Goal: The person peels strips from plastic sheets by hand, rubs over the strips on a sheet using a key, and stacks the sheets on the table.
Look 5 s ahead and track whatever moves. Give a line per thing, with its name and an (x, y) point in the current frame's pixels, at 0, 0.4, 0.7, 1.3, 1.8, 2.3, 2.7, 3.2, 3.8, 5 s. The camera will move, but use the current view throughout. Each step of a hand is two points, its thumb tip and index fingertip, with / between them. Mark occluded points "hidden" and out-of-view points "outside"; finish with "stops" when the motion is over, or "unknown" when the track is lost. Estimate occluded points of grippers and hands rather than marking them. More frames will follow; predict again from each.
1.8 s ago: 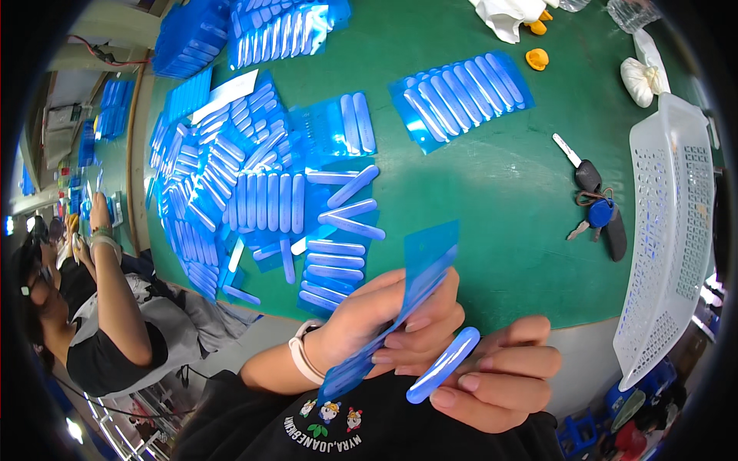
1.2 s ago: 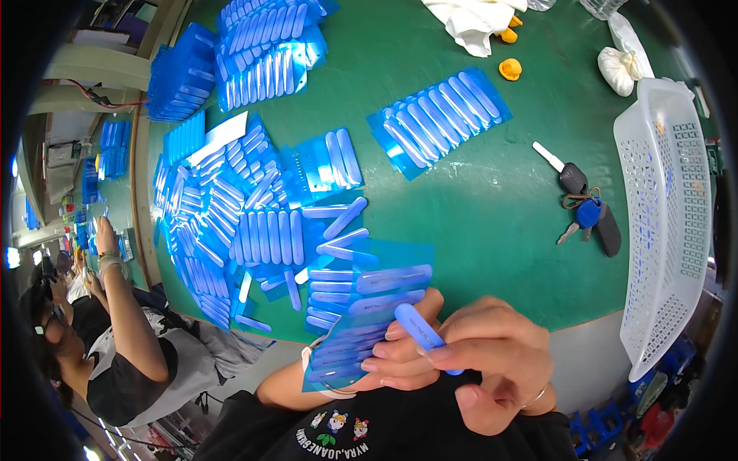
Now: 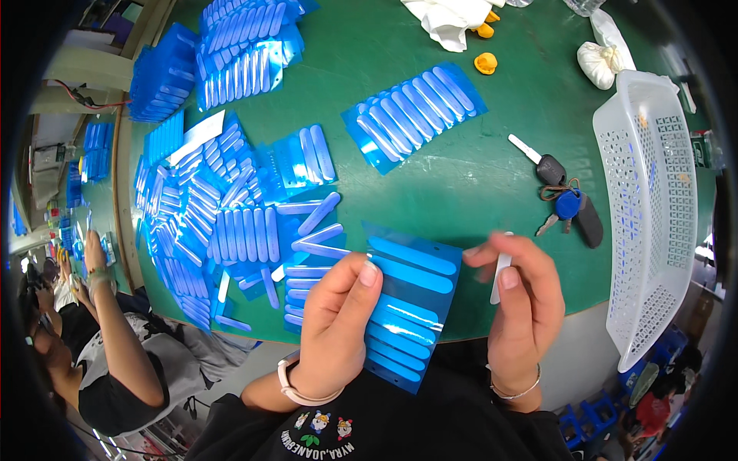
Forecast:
blue plastic sheet with strips: (406, 307) (415, 307) (417, 314) (425, 298) (433, 299) (438, 329) (438, 323) (439, 325) (440, 325) (454, 326)
blue rounded strip: (502, 272) (506, 238) (466, 243) (470, 242) (471, 262) (462, 279) (455, 293) (447, 292) (447, 295) (459, 303)
left hand: (356, 262)/(389, 264) (381, 282)/(397, 274) (383, 281)/(399, 274) (405, 287)/(404, 268) (424, 287)/(398, 303) (426, 305)/(398, 320) (425, 300)/(396, 322) (432, 301)/(429, 299) (428, 306)/(428, 293) (442, 312)/(415, 334)
right hand: (502, 271)/(493, 232) (487, 263)/(510, 194) (478, 267)/(489, 206) (493, 252)/(490, 235) (465, 265)/(458, 246) (476, 299)/(440, 261) (486, 297)/(486, 286) (476, 292)/(477, 289) (481, 296)/(476, 295) (500, 297)/(497, 299)

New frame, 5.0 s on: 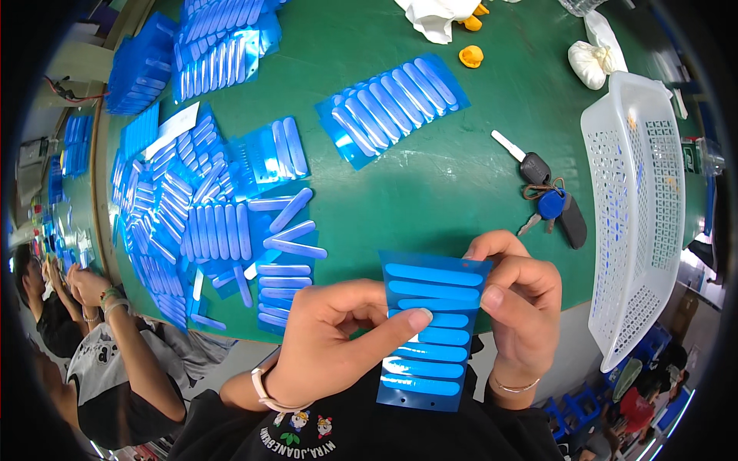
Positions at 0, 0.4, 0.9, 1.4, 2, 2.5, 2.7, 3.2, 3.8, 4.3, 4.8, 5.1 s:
blue plastic sheet with strips: (430, 328) (425, 325) (416, 340) (383, 329) (407, 281) (431, 255) (434, 262) (437, 264) (440, 266) (421, 266) (438, 268) (432, 263)
blue rounded strip: (436, 305) (428, 302) (419, 298) hidden hidden (436, 251) stops
bunch of keys with black and blue fobs: (550, 197) (550, 197) (550, 197) (550, 197) (550, 197) (550, 197) (541, 190) (520, 250) (497, 199) (523, 198) stops
left hand: (418, 313)/(390, 335) (419, 307)/(394, 331) (407, 303)/(380, 327) (337, 285)/(313, 305) (389, 248)/(373, 226) (416, 287)/(439, 242) (422, 302)/(444, 248) unknown
right hand: (479, 299)/(476, 301) (473, 301)/(469, 301) (458, 311)/(453, 295) (415, 305)/(421, 301) (449, 270)/(466, 272) (521, 211)/(544, 190) (529, 190)/(546, 170) (506, 240)/(508, 234) (466, 233)/(463, 204) (458, 238)/(462, 227) (457, 242)/(461, 230) (457, 233)/(460, 220)

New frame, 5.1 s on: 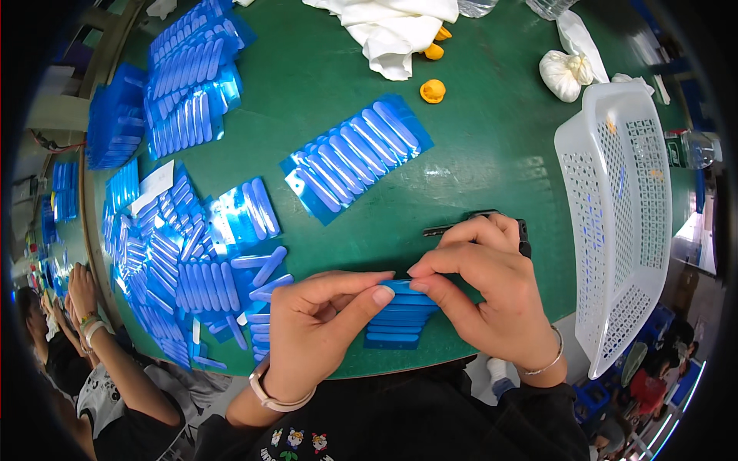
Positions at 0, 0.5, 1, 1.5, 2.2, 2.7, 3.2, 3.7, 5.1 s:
blue plastic sheet with strips: (400, 312) (436, 293) (357, 329) (366, 320) (375, 330) (385, 332) (383, 316) (394, 320) (397, 315)
bunch of keys with black and blue fobs: (490, 225) (490, 225) (490, 225) (490, 225) (490, 225) (490, 225) (490, 241) (461, 303) (439, 303)
left hand: (384, 297)/(384, 273) (412, 276)/(403, 278) (337, 295)/(331, 277) (330, 294)/(318, 280) (354, 299)/(347, 292) (371, 296)/(333, 235) (351, 308)/(360, 279) (374, 341)/(368, 293) (397, 352)/(409, 311)
right hand: (422, 284)/(423, 273) (461, 262)/(459, 233) (360, 301)/(352, 274) (381, 298)/(385, 257) (396, 304)/(402, 266) (397, 302)/(401, 270) (485, 252)/(490, 221) (438, 296)/(447, 288) (415, 292)/(430, 294)

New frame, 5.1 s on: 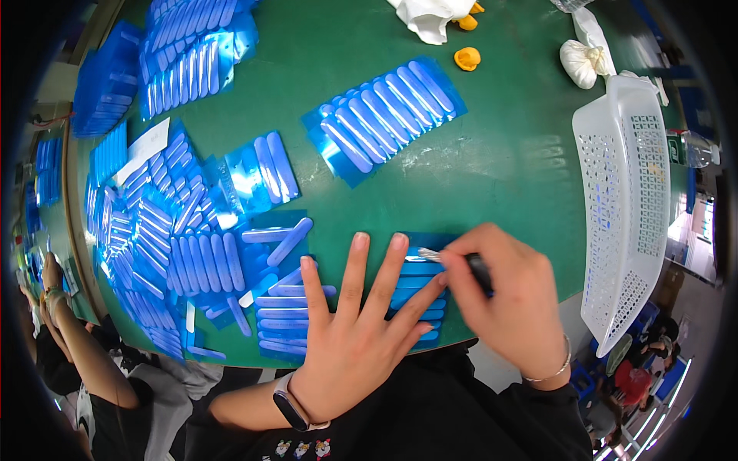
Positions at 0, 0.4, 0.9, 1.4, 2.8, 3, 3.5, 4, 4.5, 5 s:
blue plastic sheet with strips: (417, 288) (421, 289) (419, 287) (438, 280) (433, 324) (467, 336) (361, 310) (401, 359) (396, 308) (388, 306)
blue rounded strip: (415, 282) (415, 282) (415, 282) hidden hidden hidden (368, 297) (383, 357) (389, 307) (391, 310)
blue rounded strip: hidden hidden hidden hidden hidden hidden (380, 321) (402, 362) (394, 325) (403, 325)
bunch of keys with black and blue fobs: (476, 270) (479, 283) (459, 284) (509, 262) (528, 220) (537, 234) (522, 241) stops
left hand: (416, 329)/(431, 284) (419, 331)/(427, 293) (418, 327)/(424, 290) (432, 348)/(445, 280) (405, 359)/(435, 326) (455, 360)/(471, 337) (349, 308)/(376, 296) (369, 360)/(392, 307) (377, 328)/(372, 310) (371, 322)/(387, 309)
right hand: (448, 260)/(464, 262) (450, 276)/(467, 276) (440, 273)/(453, 272) (481, 255)/(486, 256) (508, 205)/(513, 204) (556, 204)/(555, 195) (428, 323)/(430, 290) (443, 327)/(428, 316) (469, 314)/(489, 282) (435, 323)/(448, 311)

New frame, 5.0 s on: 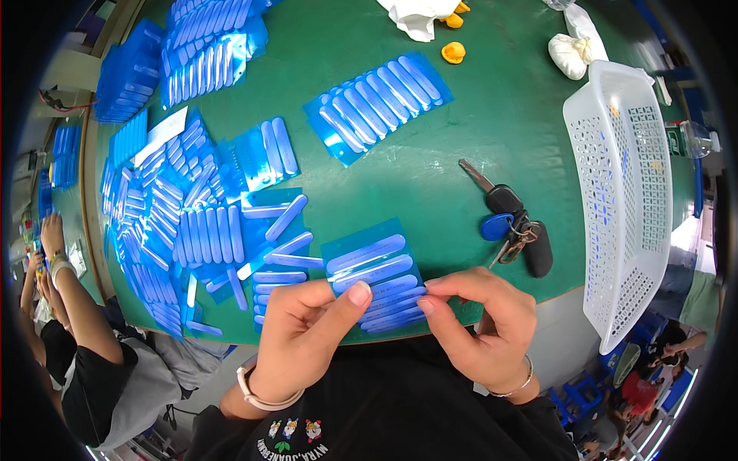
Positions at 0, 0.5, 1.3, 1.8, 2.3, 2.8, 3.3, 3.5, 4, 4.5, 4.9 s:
blue plastic sheet with strips: (376, 279) (374, 267) (350, 271) (375, 274) (386, 277) (391, 273) (395, 269) (395, 269) (390, 262) (396, 265) (400, 264)
blue rounded strip: (381, 287) (382, 275) (351, 271) (383, 280) (392, 273) (394, 272) (399, 272) (399, 273) (396, 270) (401, 279) (404, 279)
blue rounded strip: (390, 298) (390, 289) (357, 286) (385, 302) (409, 299) (403, 286) (404, 287) (404, 288) (403, 282) (409, 289) (410, 291)
left hand: (358, 293)/(376, 284) (360, 273)/(374, 304) (318, 264)/(317, 310) (357, 266)/(342, 322) (350, 264)/(385, 295) (357, 285)/(389, 295) (380, 294)/(382, 312) (380, 294)/(377, 318) (378, 291)/(389, 262) (380, 301)/(388, 270) (377, 299)/(384, 261)
right hand: (423, 301)/(435, 286) (418, 293)/(430, 280) (397, 295)/(420, 282) (411, 312)/(428, 305) (436, 299)/(453, 283) (431, 278)/(451, 271) (430, 279)/(448, 275) (433, 279)/(450, 276) (439, 275)/(463, 264) (435, 279)/(438, 269) (437, 280)/(442, 276)

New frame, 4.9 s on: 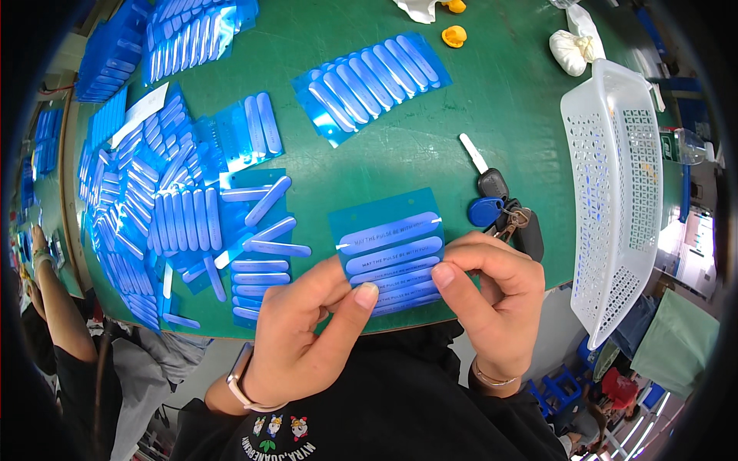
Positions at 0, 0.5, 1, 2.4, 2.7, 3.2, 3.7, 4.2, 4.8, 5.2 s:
blue plastic sheet with strips: (391, 254) (396, 268) (384, 251) (374, 242) (372, 249) (386, 268) (410, 262) (408, 258) (408, 259) (394, 262)
blue rounded strip: (394, 270) (397, 267) (384, 253) (375, 259) (373, 256) (385, 263) (410, 251) (407, 248) (407, 252) (395, 250)
blue rounded strip: (401, 282) (406, 282) (397, 266) (388, 272) (383, 269) (393, 278) (412, 269) (407, 266) (405, 269) (394, 269)
left hand: (366, 291)/(373, 250) (394, 284)/(402, 259) (384, 269)/(376, 292) (383, 273)/(382, 260) (376, 275)/(372, 274) (385, 286)/(384, 273) (376, 286)/(374, 283) (377, 276)/(370, 284) (372, 272)/(361, 279) (372, 277)/(369, 269)
right hand: (430, 271)/(435, 267) (433, 275)/(439, 267) (430, 282)/(442, 263) (420, 289)/(434, 278) (417, 286)/(433, 272) (426, 284)/(428, 273) (443, 270)/(445, 260) (438, 274)/(445, 260) (433, 286)/(434, 269) (418, 293)/(420, 278)

